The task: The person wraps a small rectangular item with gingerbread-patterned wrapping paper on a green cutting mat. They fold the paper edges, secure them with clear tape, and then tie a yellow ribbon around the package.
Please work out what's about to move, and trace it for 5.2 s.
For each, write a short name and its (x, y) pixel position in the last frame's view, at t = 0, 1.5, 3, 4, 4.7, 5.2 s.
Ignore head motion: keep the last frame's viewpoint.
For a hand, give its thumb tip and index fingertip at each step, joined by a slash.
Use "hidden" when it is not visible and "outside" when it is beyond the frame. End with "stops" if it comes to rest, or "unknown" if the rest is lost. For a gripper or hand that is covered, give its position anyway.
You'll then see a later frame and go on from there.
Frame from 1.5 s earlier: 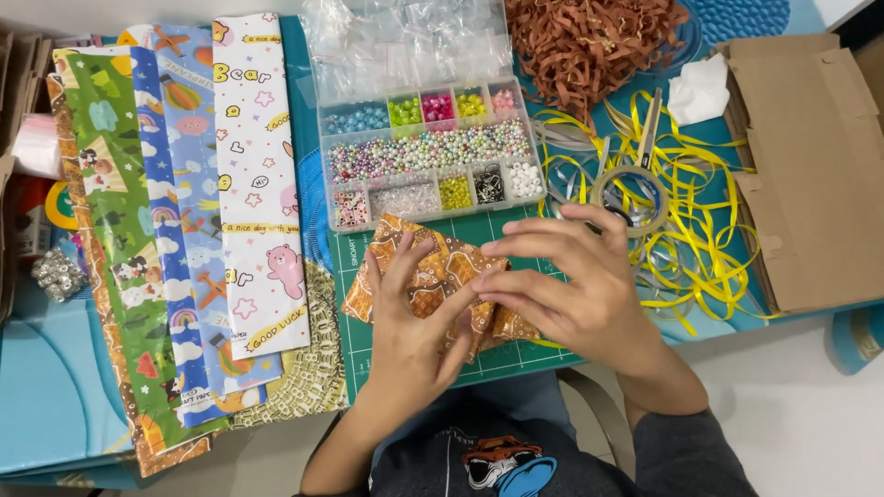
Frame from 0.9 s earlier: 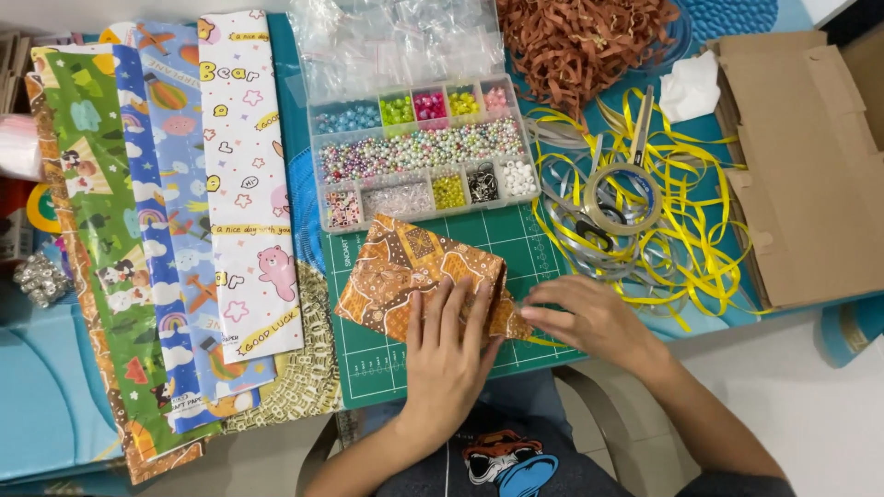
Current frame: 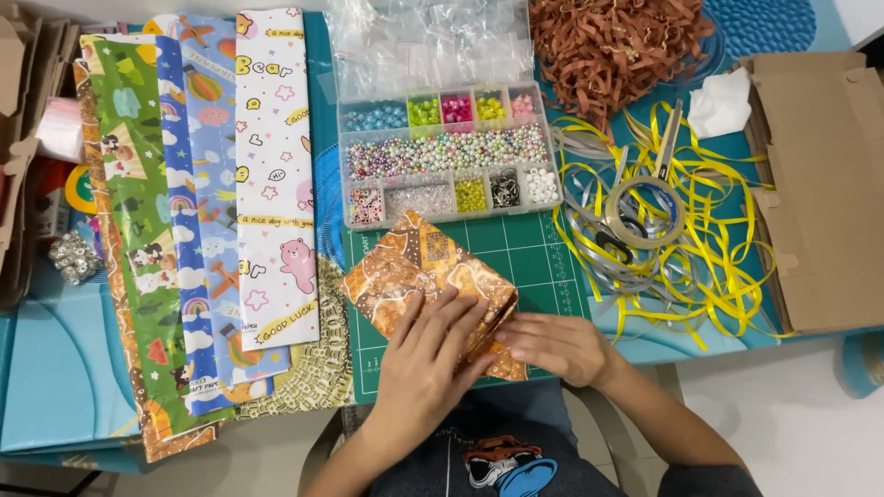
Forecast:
gingerbread-paper wrapped package: (434, 290) (459, 282) stops
left hand: (499, 350)/(484, 306) (466, 336)/(472, 308) (447, 335)/(474, 316) (451, 344)/(475, 318) (478, 358)/(476, 317) (479, 348)/(479, 317)
right hand: (518, 361)/(514, 348) (492, 345)/(507, 300) (499, 420)/(501, 420) (495, 403)/(512, 414) (493, 369)/(513, 385) (492, 353)/(497, 342)

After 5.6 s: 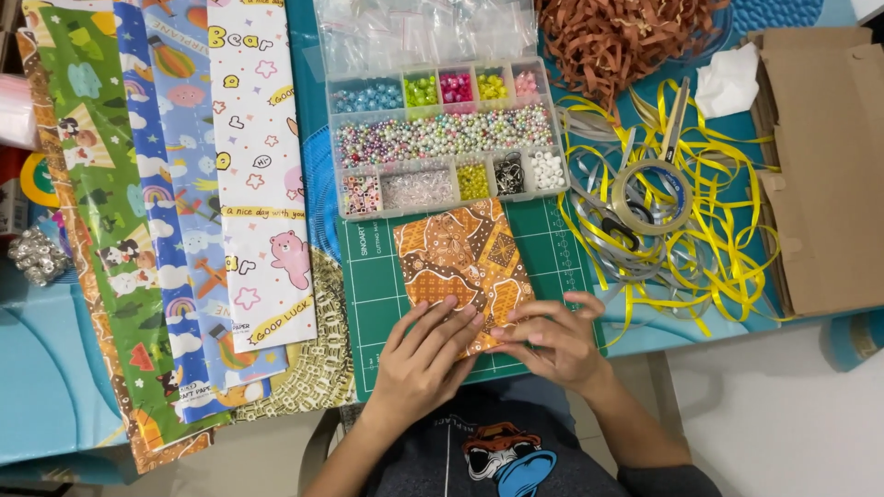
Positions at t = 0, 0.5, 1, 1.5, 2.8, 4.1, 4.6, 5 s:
gingerbread-paper wrapped package: (464, 277) (463, 279) (465, 278) (467, 277) (465, 279) (485, 304) (485, 285) (489, 276)
left hand: (479, 344)/(482, 318) (475, 345)/(479, 318) (477, 343)/(480, 316) (478, 344)/(482, 315) (482, 346)/(481, 318) (492, 390)/(451, 332) (404, 299)/(403, 258) (432, 319)/(411, 260)
right hand: (492, 350)/(499, 335) (507, 359)/(516, 352) (494, 371)/(506, 360) (491, 363)/(507, 354) (510, 314)/(522, 279) (580, 345)/(614, 284) (551, 312)/(567, 257) (555, 309)/(583, 240)

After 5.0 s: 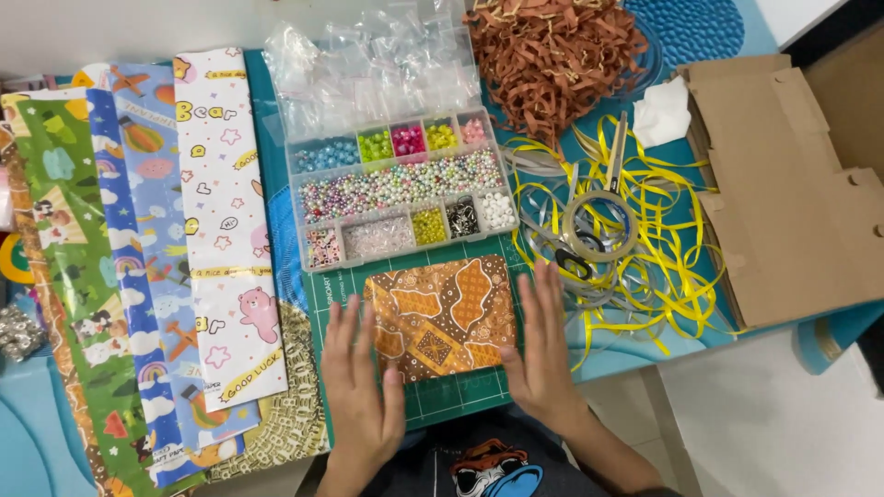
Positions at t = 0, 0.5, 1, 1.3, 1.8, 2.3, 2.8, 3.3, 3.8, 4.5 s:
length of yellow ribbon: hidden hidden hidden (675, 213) (724, 205) (448, 343) (516, 231) (480, 251) (495, 345) (493, 287)
left hand: (391, 364)/(366, 310) (439, 325)/(417, 272) (446, 339)/(423, 280) (448, 341)/(426, 280) (430, 344)/(420, 300) (407, 348)/(403, 347) (182, 355)/(177, 366) (269, 326)/(266, 317) (420, 360)/(436, 375) (303, 340)/(294, 374)
right hand: (505, 345)/(526, 279) (441, 328)/(430, 281) (644, 242)/(665, 243) (670, 217)/(672, 223) (729, 158)/(716, 163) (464, 346)/(470, 338) (826, 80)/(815, 96) (642, 304)/(661, 289) (582, 305)/(571, 299) (682, 228)/(669, 235)

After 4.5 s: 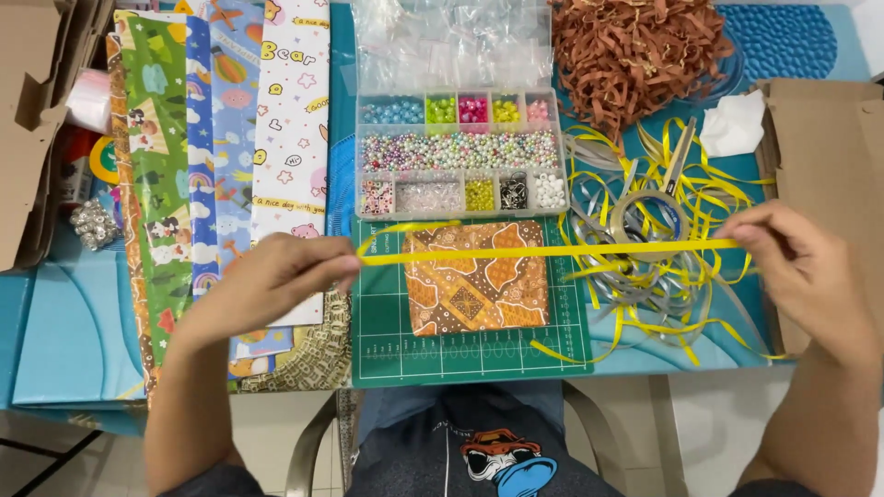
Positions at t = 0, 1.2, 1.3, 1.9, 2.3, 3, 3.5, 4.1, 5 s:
length of yellow ribbon: (539, 251) (476, 272) (479, 270) (477, 275) (477, 269) (479, 269) (479, 271) (478, 275) (484, 285)
left hand: (356, 264)/(340, 295) (451, 283)/(449, 275) (439, 279)/(437, 281) (400, 284)/(404, 286) (395, 282)/(399, 280) (405, 280)/(404, 280) (408, 288)/(403, 287) (393, 270)/(399, 292) (409, 279)/(407, 281)
right hand: (738, 228)/(722, 235) (504, 270)/(503, 269) (524, 263)/(522, 263) (553, 272)/(551, 272) (558, 262)/(552, 263) (558, 275)/(550, 272) (552, 280)/(549, 264) (560, 275)/(553, 271) (548, 290)/(546, 241)

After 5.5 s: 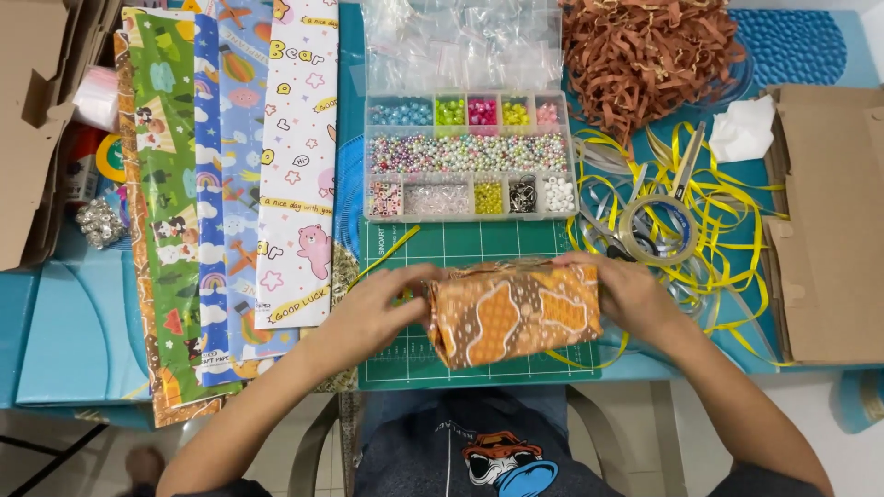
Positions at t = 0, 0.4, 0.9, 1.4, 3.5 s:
gingerbread-paper wrapped package: (514, 312) (498, 291) (494, 300) stops
length of yellow ribbon: (389, 250) (390, 248) (404, 294) (483, 234) (525, 235)
left hand: (426, 308)/(421, 310) (419, 290)/(409, 297) (371, 288)/(352, 289) (468, 262)/(499, 251) outside
right hand: (578, 285)/(564, 260) (565, 287)/(558, 282) (609, 293)/(610, 300) (591, 240)/(539, 223) (524, 233)/(509, 223)

